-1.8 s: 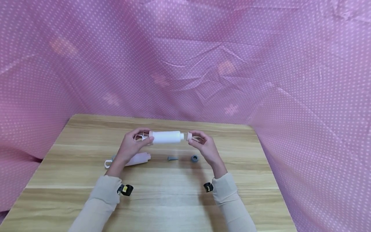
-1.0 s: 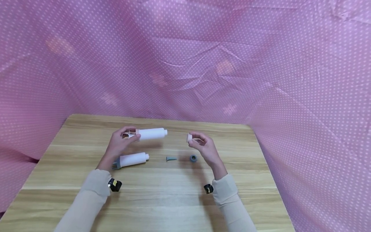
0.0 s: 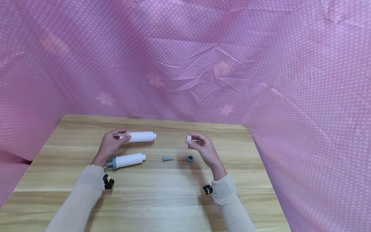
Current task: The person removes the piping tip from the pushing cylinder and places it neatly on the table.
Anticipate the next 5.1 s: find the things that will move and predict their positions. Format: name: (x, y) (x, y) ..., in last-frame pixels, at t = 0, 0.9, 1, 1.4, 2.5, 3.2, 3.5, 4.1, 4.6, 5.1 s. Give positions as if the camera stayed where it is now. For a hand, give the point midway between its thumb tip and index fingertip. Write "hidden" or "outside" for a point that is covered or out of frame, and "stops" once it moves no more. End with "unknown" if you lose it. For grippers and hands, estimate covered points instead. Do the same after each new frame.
pink coupler ring: (188, 139) (188, 139) (188, 139) (187, 140) (188, 137) (184, 134) (180, 138) (179, 141) stops
pink piping tip: (195, 140) (195, 141) (195, 141) (194, 142) (194, 139) (189, 135) (186, 138) (185, 141) stops
left hand: (127, 133) (127, 133) (127, 134) (126, 134) (127, 127) (156, 128) (169, 132) (178, 139) (176, 138) (175, 138)
right hand: (186, 140) (186, 140) (186, 140) (185, 141) (186, 138) (181, 135) (178, 139) (177, 141) (179, 142) (185, 141)

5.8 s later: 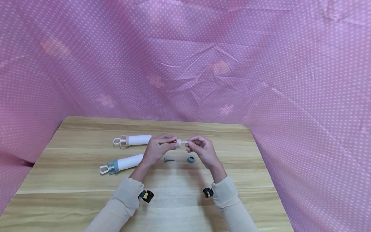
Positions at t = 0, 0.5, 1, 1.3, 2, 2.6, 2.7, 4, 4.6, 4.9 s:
pink coupler ring: (179, 142) (180, 143) (179, 142) (180, 143) (180, 141) (180, 140) (180, 140) (187, 138) (188, 136) (190, 135)
pink piping tip: (184, 142) (185, 143) (176, 142) (175, 143) (174, 141) (174, 141) (174, 141) (174, 137) stops
left hand: (175, 141) (177, 141) (176, 140) (178, 141) (176, 140) (176, 139) (176, 139) (173, 134) (169, 135) (169, 135)
right hand: (185, 142) (185, 142) (182, 144) (181, 144) (180, 142) (179, 139) (179, 140) (185, 137) (187, 135) (188, 134)

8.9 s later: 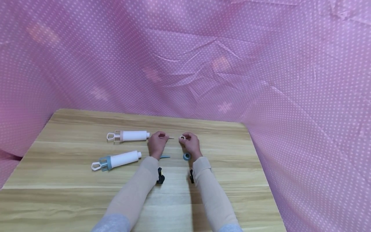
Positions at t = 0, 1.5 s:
left hand: (165, 135) (161, 128)

